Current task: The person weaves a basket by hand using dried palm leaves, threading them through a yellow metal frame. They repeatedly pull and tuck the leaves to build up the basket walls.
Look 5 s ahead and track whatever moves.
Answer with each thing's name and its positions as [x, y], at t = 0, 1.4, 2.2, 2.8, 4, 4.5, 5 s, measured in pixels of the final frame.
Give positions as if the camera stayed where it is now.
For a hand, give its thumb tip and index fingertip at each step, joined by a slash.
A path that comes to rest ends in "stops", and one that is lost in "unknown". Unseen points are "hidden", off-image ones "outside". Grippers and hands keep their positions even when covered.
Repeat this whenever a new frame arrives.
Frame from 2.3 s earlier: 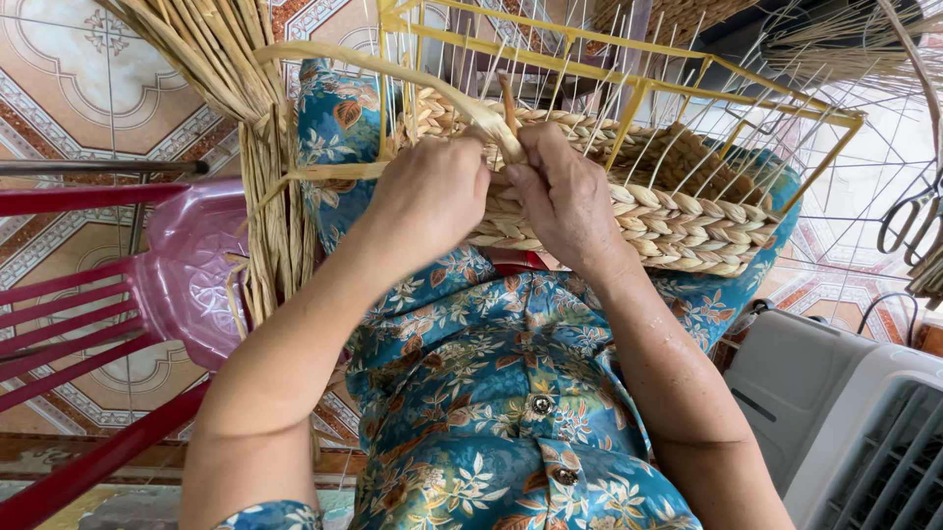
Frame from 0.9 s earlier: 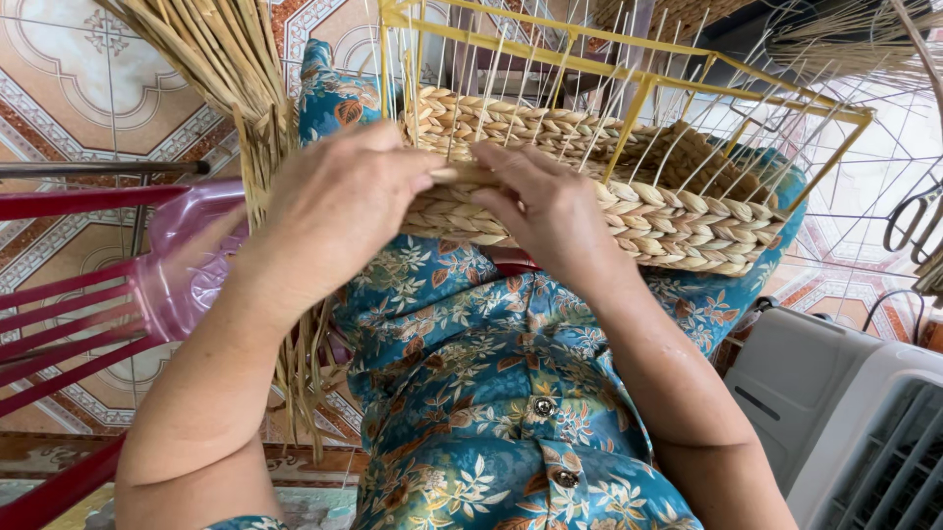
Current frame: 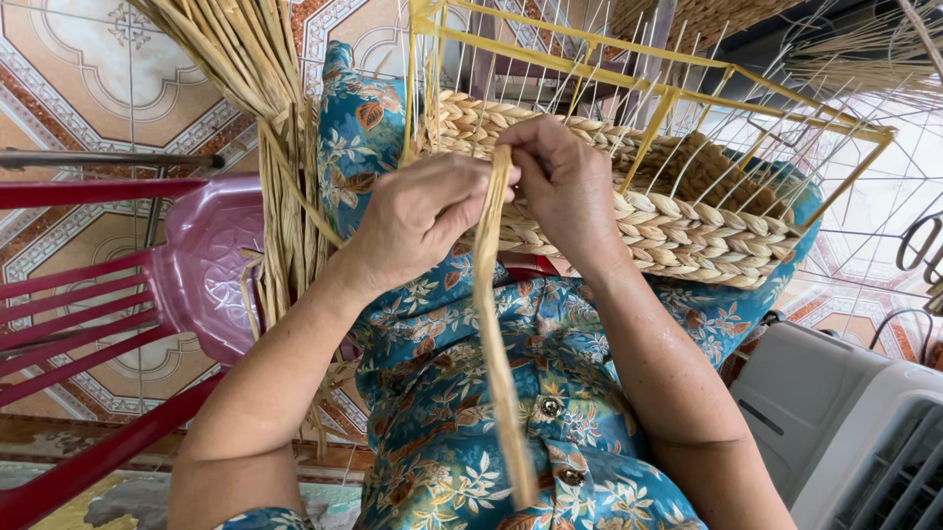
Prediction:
woven basket with yellow metal frame: [626, 177] [610, 189] [622, 184] [608, 174] stops
long dried leaf strand: [491, 324] [373, 95] [342, 255] [424, 196] [440, 174] [419, 190] [282, 254]
short dried leaf strand: [317, 218] hidden [328, 63] [392, 230] [381, 73] [404, 171] [349, 164]
left hand: [503, 191]/[502, 188] [447, 168]/[438, 181] [471, 251]/[490, 241] [400, 201]/[388, 211] [447, 134]/[450, 132] [408, 172]/[383, 155] [438, 232]/[426, 212]
right hand: [516, 154]/[506, 144] [470, 168]/[474, 143] [471, 163]/[463, 132] [458, 165]/[463, 154] [474, 149]/[472, 142] [446, 154]/[452, 144] [447, 152]/[453, 151]

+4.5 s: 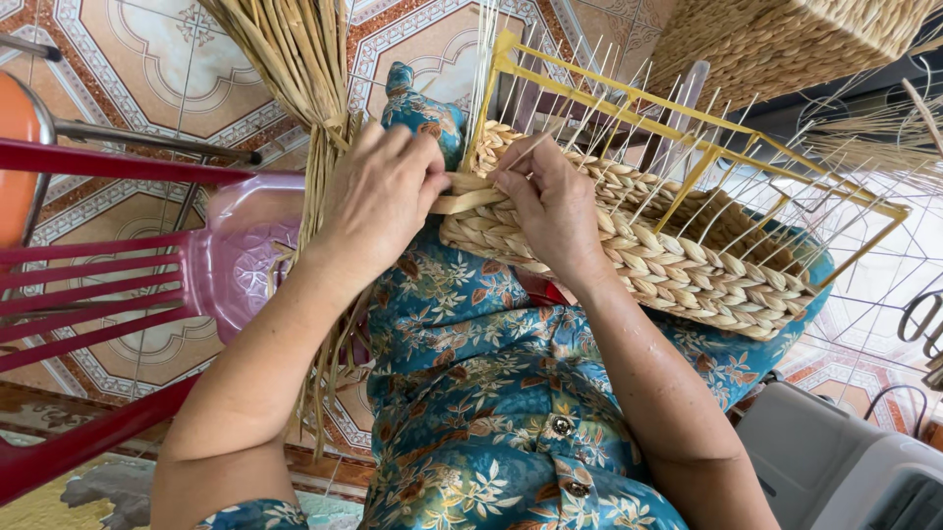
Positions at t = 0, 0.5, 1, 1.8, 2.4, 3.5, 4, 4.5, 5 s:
long dried leaf strand: [469, 202] [335, 244] [493, 201] [390, 54] [492, 71] [449, 98] [364, 152] [340, 137] [379, 147]
short dried leaf strand: [464, 181] [414, 168] [409, 163] [327, 147] [427, 218] [420, 230] [420, 230] [420, 230] [443, 193]
left hand: [460, 184]/[440, 165] [485, 244]/[477, 224] [489, 215]/[481, 221] [472, 189]/[453, 174] [470, 132]/[492, 113] [388, 142]/[389, 148] [292, 124]/[334, 160] [516, 49]/[496, 59] [455, 203]/[427, 199]
right hand: [501, 171]/[509, 163] [501, 170]/[508, 170] [502, 170]/[510, 171] [492, 165]/[497, 155] [485, 155]/[490, 151] [613, 234]/[600, 224] [592, 241]/[582, 232] [592, 241]/[582, 232] [488, 175]/[490, 148]

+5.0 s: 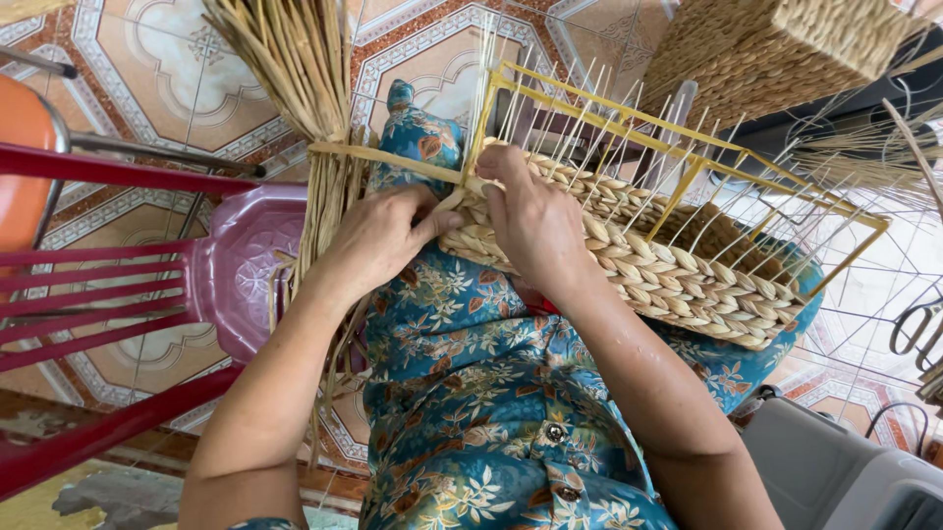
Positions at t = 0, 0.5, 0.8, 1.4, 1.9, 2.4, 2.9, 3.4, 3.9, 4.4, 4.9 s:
woven basket with yellow metal frame: [648, 221] [652, 217] [657, 209] [688, 258] [671, 273] [663, 264] [676, 268] [707, 274] [672, 254] [687, 269] [684, 262]
long dried leaf strand: [386, 159] [455, 181] [440, 179] [609, 409] [618, 428] [613, 423] [622, 417] [752, 371] [584, 270] [594, 368] [598, 247]
short dried leaf strand: [446, 202] [522, 233] [595, 263] [801, 348] [737, 389] [804, 358] [702, 335] [734, 363] [731, 375] [729, 386] [728, 396]
left hand: [458, 212]/[432, 209] [458, 179]/[450, 173] [452, 159]/[451, 160] [544, 251]/[538, 131] [572, 330]/[554, 245] [768, 384]/[777, 366] [751, 387]/[775, 354] [716, 425]/[791, 364] [769, 303]/[764, 333] [791, 411]/[814, 395] [647, 337]/[653, 326]
right hand: [490, 186]/[492, 160] [489, 176]/[494, 161] [469, 157]/[485, 151] [866, 368]/[894, 387] [761, 370]/[783, 353] [780, 359]/[793, 358] [767, 356]/[776, 349] [838, 360]/[849, 344] [760, 343]/[780, 334] [752, 342]/[760, 330] [764, 338]/[792, 338]

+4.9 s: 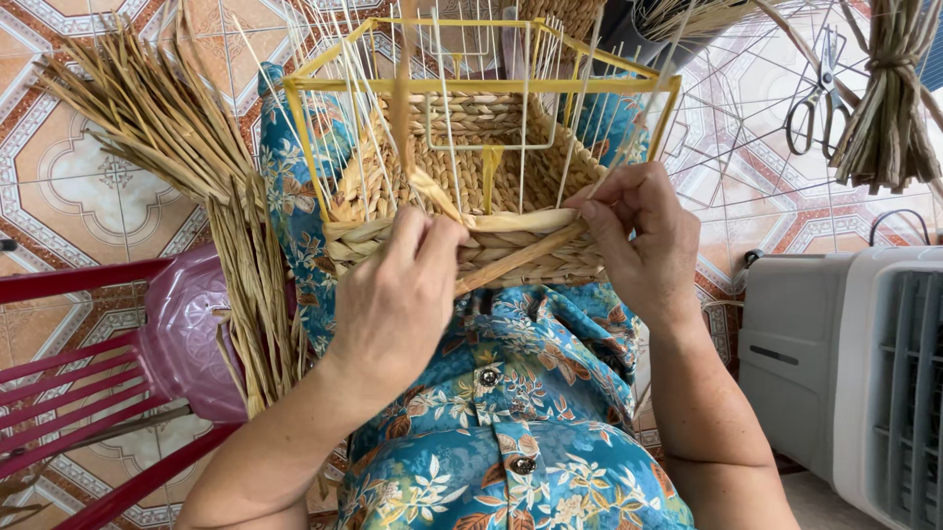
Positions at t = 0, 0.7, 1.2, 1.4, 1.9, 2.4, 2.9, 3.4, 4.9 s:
woven basket with yellow metal frame: [474, 162] [470, 163] [469, 167] [478, 172] [465, 179] [492, 167] [496, 168] [466, 167] [469, 165]
long dried leaf strand: [427, 188] [328, 222] [288, 196] [266, 219] [525, 267] [504, 276] [504, 276] [504, 276] [388, 311]
short dried leaf strand: [516, 261] [528, 207] [539, 164] [638, 132] [512, 230] hidden hidden hidden hidden
long dried leaf strand with curled tip: hidden hidden hidden hidden hidden hidden [143, 219] [398, 339] [344, 276]
left hand: [466, 245]/[460, 232] [523, 257]/[546, 208] [567, 209]/[547, 202] [588, 212]/[578, 211] [496, 248]/[474, 240] [191, 259]/[187, 257] [157, 265]/[158, 259] [436, 368]/[453, 312] [551, 230]/[530, 222]
right hand: [589, 199]/[606, 186] [616, 182]/[611, 172] [575, 204]/[581, 193] [590, 205]/[591, 189] [568, 195]/[577, 199] [703, 208]/[683, 205] [670, 224]/[663, 224] [524, 356]/[542, 325] [559, 264]/[568, 252]

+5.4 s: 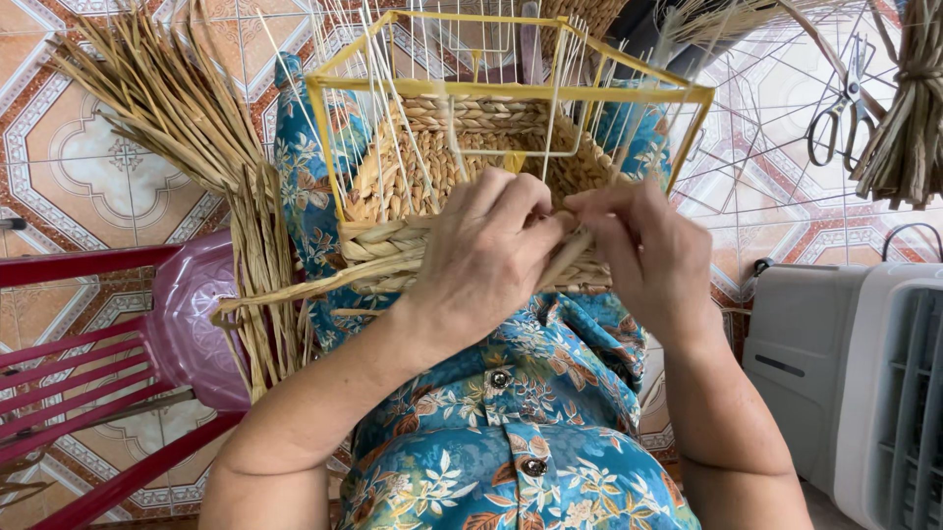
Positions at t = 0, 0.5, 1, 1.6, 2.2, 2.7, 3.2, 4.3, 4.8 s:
woven basket with yellow metal frame: [501, 165] [505, 164] [501, 170] [504, 168] [500, 176] [505, 171] [506, 176] [496, 187] [507, 181]
long dried leaf strand: [557, 265] [555, 234] [362, 146] [383, 225] [300, 225] [410, 243] [512, 260] [449, 323] [449, 323]
long dried leaf strand with curled tip: [354, 275] [288, 306] [304, 335] [488, 265] [285, 288] [381, 115] [378, 142] [669, 245] [626, 267]
left hand: [579, 243]/[567, 222] [485, 256]/[505, 224] [542, 209]/[549, 176] [480, 245]/[478, 218] [481, 251]/[488, 219] [521, 297]/[514, 273] [498, 208]/[502, 211] [468, 218]/[454, 210] [428, 217]/[428, 217]
right hand: [595, 207]/[598, 203] [585, 243]/[588, 208] [576, 214]/[573, 205] [559, 209]/[562, 200] [527, 237]/[522, 210] [543, 208]/[551, 188] [539, 255]/[519, 210] [575, 201]/[592, 194] [571, 236]/[585, 220]

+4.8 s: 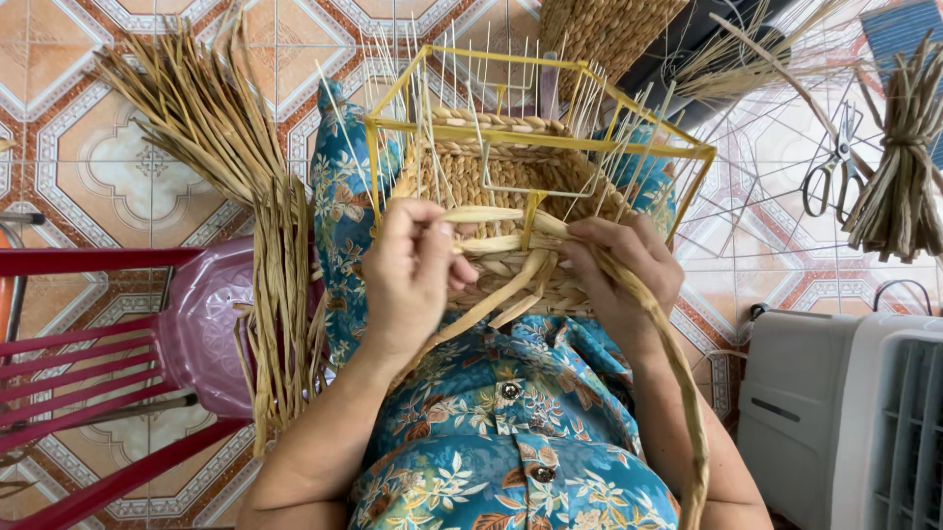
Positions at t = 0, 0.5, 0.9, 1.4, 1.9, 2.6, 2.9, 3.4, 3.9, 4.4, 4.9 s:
woven basket with yellow metal frame: [523, 194] [523, 192] [524, 189] [525, 192] [532, 185] [535, 186] stops
long dried leaf strand: [469, 319] [469, 319] [469, 319] [469, 319] [469, 319] [538, 259] [355, 288] [395, 228] [528, 139] [412, 228] [389, 230]
long dried leaf strand with curled tip: [626, 280] [499, 203] [482, 214] [304, 221] [368, 247] [362, 251] [360, 251] [354, 268] [359, 312] [456, 287] [470, 279]
left hand: [448, 226]/[448, 227] [404, 229]/[414, 229] [393, 259]/[396, 254] [233, 228]/[259, 231] [324, 291]/[356, 220] [567, 301]/[512, 255] [519, 261]/[501, 252] [528, 242]/[519, 228] [533, 276]/[531, 266] [478, 247]/[465, 227] [462, 267]/[432, 239]
right hand: [576, 251]/[590, 236] [691, 234]/[695, 206] [734, 234]/[725, 209] [712, 228]/[717, 224] [698, 207]/[713, 190] [681, 202]/[694, 189] [547, 273]/[549, 226] [543, 227]/[543, 212] [551, 221]/[548, 210] [532, 228]/[539, 223] [534, 224]/[544, 222]

